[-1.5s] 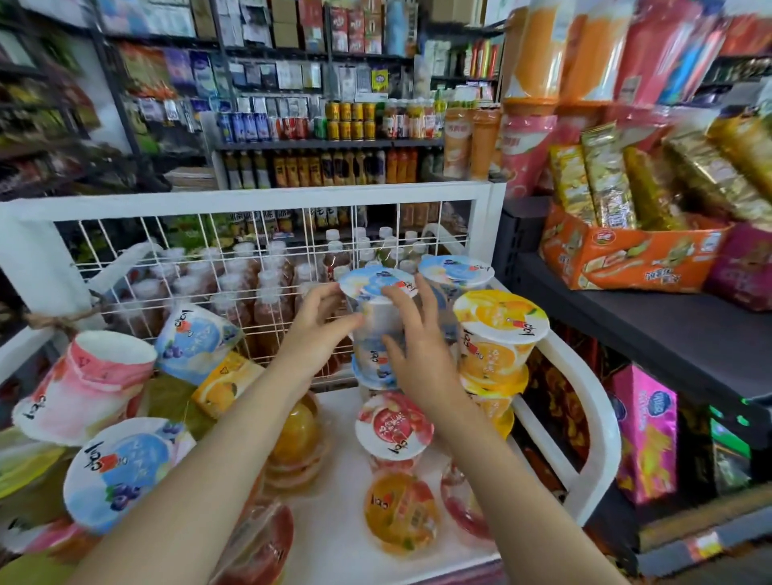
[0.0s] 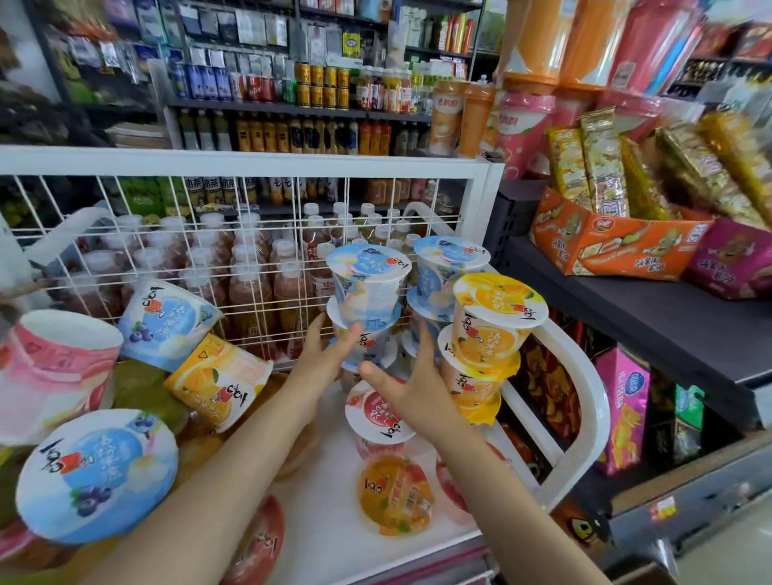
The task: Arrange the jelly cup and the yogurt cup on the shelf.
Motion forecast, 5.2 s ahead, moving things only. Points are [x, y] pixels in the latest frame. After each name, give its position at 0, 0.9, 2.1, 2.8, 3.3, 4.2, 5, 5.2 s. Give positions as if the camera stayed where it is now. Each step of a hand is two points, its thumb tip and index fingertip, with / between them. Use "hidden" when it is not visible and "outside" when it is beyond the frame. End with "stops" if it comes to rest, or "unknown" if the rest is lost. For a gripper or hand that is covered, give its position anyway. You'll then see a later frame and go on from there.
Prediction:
pink peach yogurt cup: [51, 376] [51, 376] [51, 376] [51, 376] [42, 367] [323, 375] [390, 386] [398, 385]
left hand: [366, 318]/[326, 310] [352, 310]/[336, 312] [352, 316]/[331, 312] [288, 434]/[288, 410] [68, 379]/[14, 332] [331, 384]/[312, 339] [365, 367]/[360, 356] [377, 365]/[364, 350]
right hand: [359, 363]/[419, 313] [358, 342]/[442, 322] [342, 430]/[382, 359] [329, 414]/[352, 368] [63, 378]/[104, 343] [378, 335]/[368, 328] [378, 407]/[397, 355] [387, 404]/[408, 354]

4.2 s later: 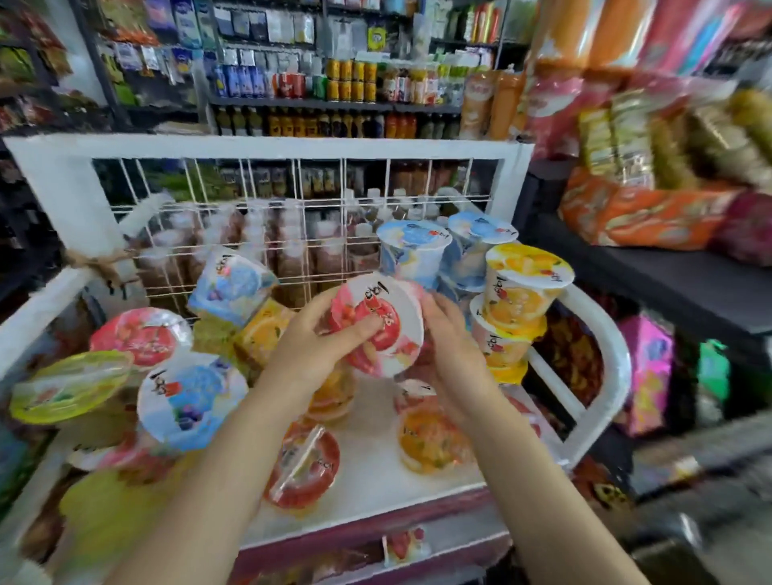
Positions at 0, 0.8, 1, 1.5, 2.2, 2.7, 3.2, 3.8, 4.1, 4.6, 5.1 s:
pink peach yogurt cup: [378, 323] [427, 343] [434, 341] [433, 348] stops
yellow orange-flavor yogurt cup: [267, 332] [267, 332] [267, 332] [267, 332] [268, 330] [318, 298] [415, 293] [442, 287] [436, 291] [439, 294] [445, 292]
left hand: [387, 327]/[367, 294] [409, 326]/[402, 319] [420, 321]/[406, 314] [291, 310]/[294, 299] [197, 368]/[196, 356] [288, 344]/[269, 275] [395, 300]/[388, 277] [430, 284]/[418, 267] [430, 298]/[413, 280] [442, 320]/[415, 284] [438, 330]/[417, 281]
right hand: [423, 292]/[412, 290] [421, 358]/[437, 316] [428, 358]/[446, 317] [386, 359]/[395, 332] [240, 356]/[279, 317] [297, 282]/[331, 257] [460, 265]/[470, 246] [454, 319]/[468, 286] [429, 351]/[468, 305] [431, 360]/[464, 318] [443, 327]/[481, 287]

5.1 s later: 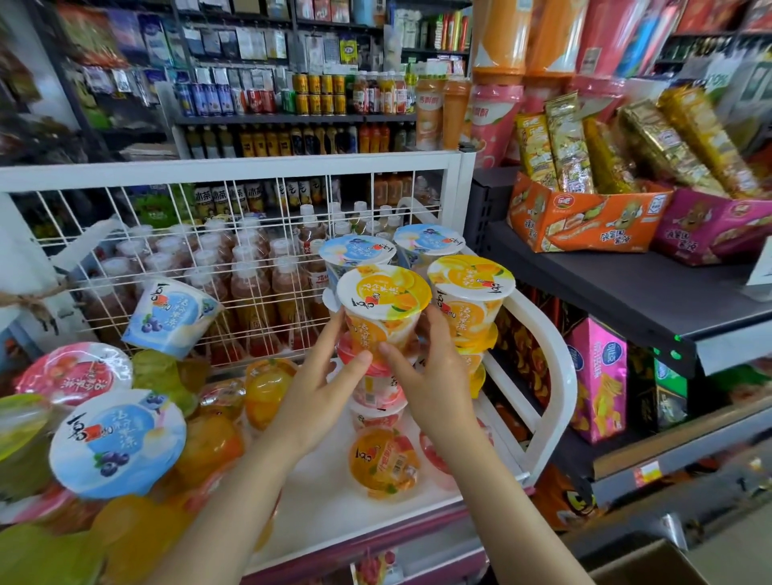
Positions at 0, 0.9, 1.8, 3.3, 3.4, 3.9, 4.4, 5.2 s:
blue blueberry yogurt cup: [171, 317] [171, 317] [183, 323] [56, 363] [58, 363] [72, 360] [65, 361] [85, 363]
clear orange jelly cup: hidden hidden hidden hidden hidden [255, 364] [248, 354] [227, 404]
left hand: [368, 350]/[349, 299] [103, 387]/[98, 373] [136, 358]/[122, 307] [112, 374]/outside [113, 374]/outside [125, 374]/[20, 310] [120, 377]/[21, 311] [140, 375]/[36, 314]
right hand: [378, 345]/[420, 300] [172, 339]/[212, 291] [168, 321]/[217, 287] [202, 367]/[225, 351] [228, 355]/[247, 346] [281, 369]/[283, 376] [287, 346]/[291, 357] [237, 412]/[254, 400]

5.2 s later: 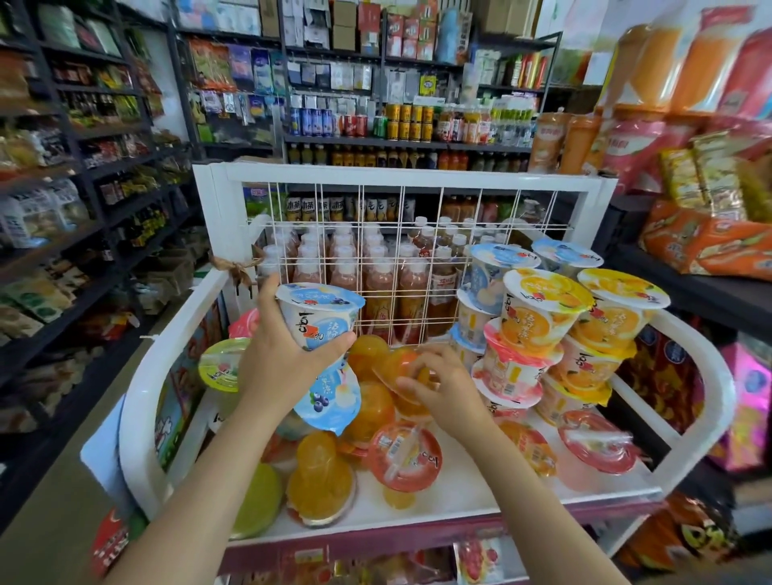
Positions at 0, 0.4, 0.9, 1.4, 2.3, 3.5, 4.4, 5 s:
blue blueberry yogurt cup: [318, 316] [320, 315] [322, 312] [398, 301] [416, 341] [423, 353] stops
blue blueberry yogurt cup: [328, 397] [328, 397] [328, 397] [328, 397] [328, 397] [320, 385] [428, 310] [427, 307]
left hand: [351, 333]/[281, 274] [350, 333]/[282, 273] [352, 331]/[287, 266] [423, 343]/[378, 242] [384, 334]/[373, 310] [299, 357]/[289, 342] [412, 316]/[403, 294] [417, 316]/[413, 293]
right hand: [397, 381]/[410, 374] [391, 373]/[415, 341] [406, 359]/[421, 334] [385, 308]/[402, 273] [409, 344]/[422, 327] [326, 382]/[355, 389] [443, 322]/[463, 287] [427, 321]/[440, 297]

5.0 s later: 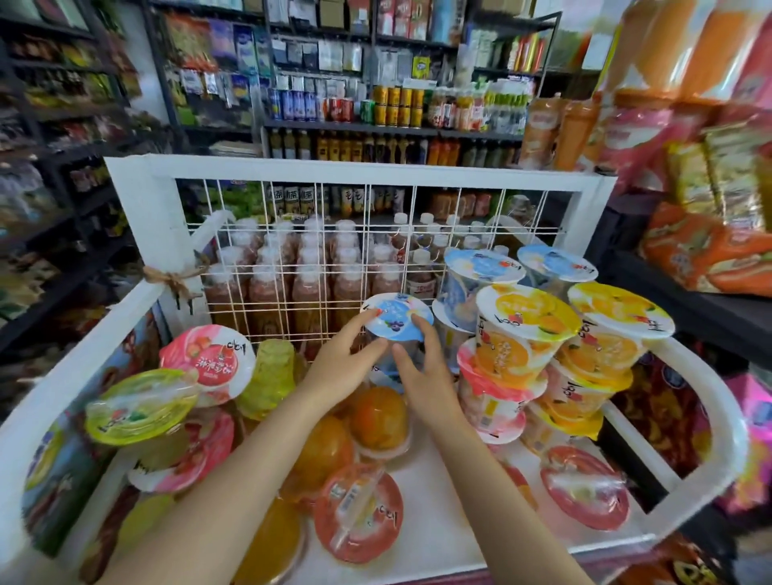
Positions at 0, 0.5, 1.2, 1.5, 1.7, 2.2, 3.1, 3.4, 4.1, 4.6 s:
pink peach yogurt cup: [207, 363] [207, 363] [207, 363] [213, 362] [217, 361] [205, 343] [411, 399] [447, 419] [446, 439] [421, 421]
clear orange jelly cup: [379, 420] [379, 420] [379, 420] [379, 420] [379, 420] [379, 420] [379, 420] [379, 420] [379, 414] [318, 371]
left hand: [384, 335]/[382, 307] [378, 350]/[372, 314] [190, 419]/[172, 370] [173, 417]/[169, 372] [169, 415]/[167, 367] [183, 411]/[164, 368] [411, 456]/[405, 373] [404, 442]/[391, 389] [394, 434]/[386, 373] [334, 377]/[308, 327]
right hand: [395, 342]/[412, 312] [396, 361]/[423, 323] [223, 410]/[220, 389] [218, 336]/[237, 321] [220, 345]/[250, 347] [227, 306]/[243, 320] [386, 443]/[424, 368] [423, 447]/[475, 366] [423, 469]/[471, 389] [396, 451]/[444, 373]

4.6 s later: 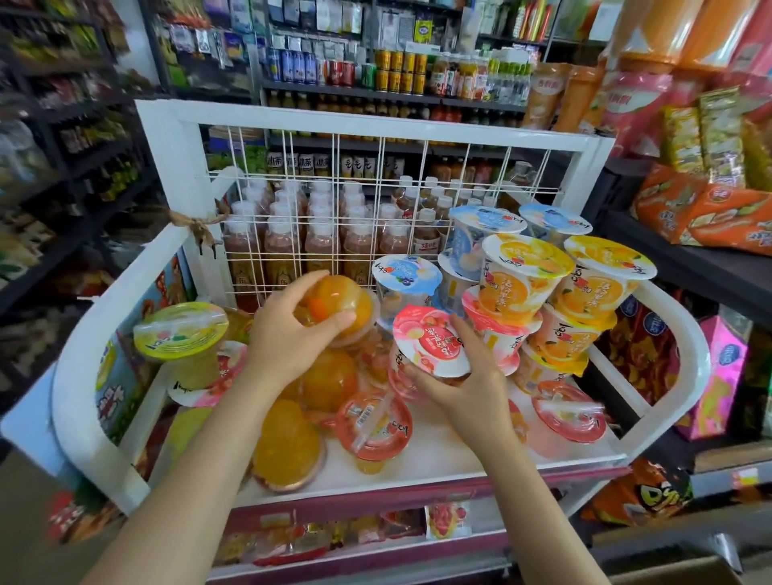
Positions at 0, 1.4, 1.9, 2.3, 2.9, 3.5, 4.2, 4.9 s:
pink peach yogurt cup: [428, 350] [312, 307] [307, 318] [307, 318] [213, 262] [196, 287] [209, 283] [422, 324]
clear orange jelly cup: [337, 306] [345, 328] stops
orange jelly cup with printed lid: [378, 359] [385, 363] [385, 363] [387, 360] [296, 329] [262, 335] [286, 329] [294, 327]
left hand: [352, 311]/[327, 267] [327, 325]/[290, 288] [315, 328]/[287, 304] [315, 329]/[290, 300] [242, 283]/[185, 238] [220, 303]/[169, 268] [237, 297]/[181, 258] [424, 361]/[401, 313]
right hand: [409, 370]/[449, 311] [396, 345]/[409, 335] [394, 360]/[404, 363] [396, 350]/[411, 361] [311, 313]/[328, 325] [279, 299]/[296, 315] [302, 308]/[314, 325] [405, 338]/[435, 292]

